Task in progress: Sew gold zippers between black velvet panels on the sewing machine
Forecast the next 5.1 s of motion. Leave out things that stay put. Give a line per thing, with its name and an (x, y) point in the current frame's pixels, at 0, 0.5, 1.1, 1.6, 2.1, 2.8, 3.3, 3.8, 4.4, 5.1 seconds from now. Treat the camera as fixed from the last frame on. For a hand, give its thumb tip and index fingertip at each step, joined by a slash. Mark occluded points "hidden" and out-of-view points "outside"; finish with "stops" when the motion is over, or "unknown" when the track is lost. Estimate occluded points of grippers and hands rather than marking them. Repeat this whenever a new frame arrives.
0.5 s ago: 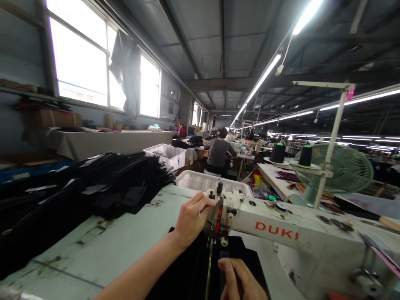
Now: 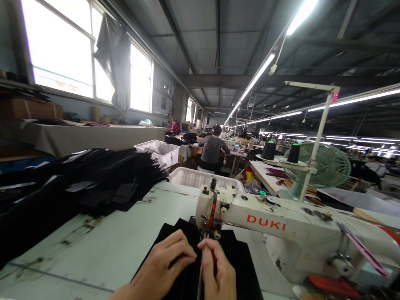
left hand: (193, 252)/(198, 258) (210, 226)/(203, 231) (207, 229)/(208, 223) outside (187, 267)/(191, 273) (201, 232)/(201, 235) stops

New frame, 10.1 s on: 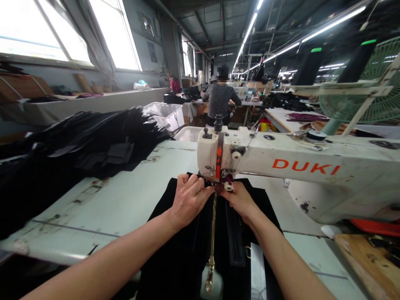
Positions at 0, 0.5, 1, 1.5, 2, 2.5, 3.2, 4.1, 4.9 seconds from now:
black velvet panels with gold zipper: (213, 232) (213, 232) (213, 232) (213, 232) (215, 235) (208, 255) (189, 248) (193, 242) (197, 240)
left hand: (214, 188)/(215, 188) (209, 183)/(209, 185) (209, 183)/(209, 185) (210, 184)/(210, 185) (206, 191)/(208, 193) (206, 189)/(208, 191) (207, 181)/(205, 189) (209, 183)/(209, 186) (211, 185)/(209, 186)
right hand: (216, 188)/(216, 194) (221, 188)/(217, 190) (221, 191)/(218, 191) (220, 189)/(218, 189) (218, 201)/(215, 197) (216, 212)/(213, 215) (205, 226)/(197, 221) (215, 188)/(218, 190) (217, 186)/(218, 188)

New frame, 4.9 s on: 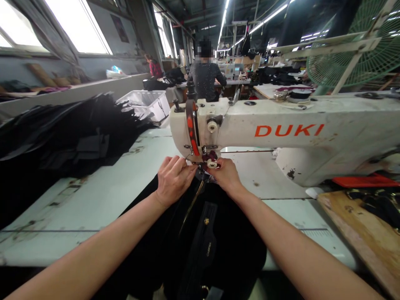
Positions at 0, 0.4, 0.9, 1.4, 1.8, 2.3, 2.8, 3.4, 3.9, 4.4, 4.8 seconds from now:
black velvet panels with gold zipper: (186, 221) (185, 222) (184, 222) (199, 227) stops
left hand: (196, 167)/(195, 168) (197, 166)/(195, 169) (200, 177)/(199, 169) (197, 177)/(199, 181) (195, 172)/(200, 173) (195, 171)/(199, 172) (195, 171)/(200, 173) (195, 171)/(200, 174) (195, 172)/(200, 174) (199, 174)/(201, 173) (201, 190)/(197, 189)
right hand: (204, 167)/(205, 169) (201, 169)/(203, 171) (205, 171)/(205, 173) (200, 181)/(204, 185) (208, 166)/(212, 173) (208, 167)/(210, 173) (209, 167)/(210, 173) (207, 168)/(209, 172) (202, 170)/(202, 170) (203, 167)/(206, 170) (216, 163)/(218, 164)

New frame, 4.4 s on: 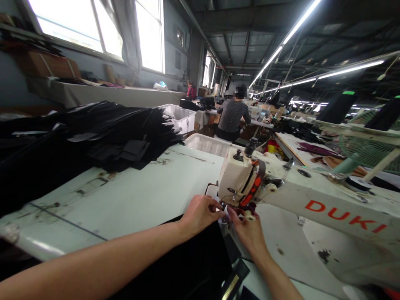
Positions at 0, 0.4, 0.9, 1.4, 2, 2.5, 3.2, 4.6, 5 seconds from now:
black velvet panels with gold zipper: (221, 288) (221, 288) outside (216, 281) (219, 259) (220, 252) (221, 246) (221, 264) (226, 256)
left hand: (223, 213)/(223, 211) (228, 237)/(222, 233) outside/(227, 273) (213, 252)/(216, 222) (206, 275)/(221, 240) (209, 256)/(225, 226) (209, 249)/(225, 218) (184, 260)/(200, 254) (186, 270)/(205, 255)
right hand: (230, 208)/(229, 211) (245, 209)/(244, 210) (292, 237)/(283, 230) (236, 252)/(225, 232) (234, 254)/(224, 239) (231, 241)/(222, 225) (231, 236)/(222, 220) outside/(210, 295) outside/(243, 294)

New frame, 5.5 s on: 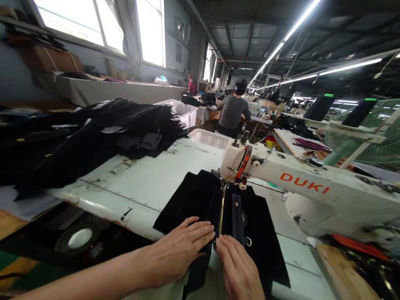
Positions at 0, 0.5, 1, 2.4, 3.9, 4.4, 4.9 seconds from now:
black velvet panels with gold zipper: (221, 221) (221, 217) (220, 216) (221, 215) hidden (222, 191) (223, 188)
left hand: (206, 252)/(219, 237) (204, 250)/(221, 238) (198, 251)/(220, 238) (206, 253)/(220, 241) unknown
right hand: (231, 256)/(218, 242) (225, 254)/(220, 242) (227, 251)/(216, 236) (221, 241)/(216, 239) unknown

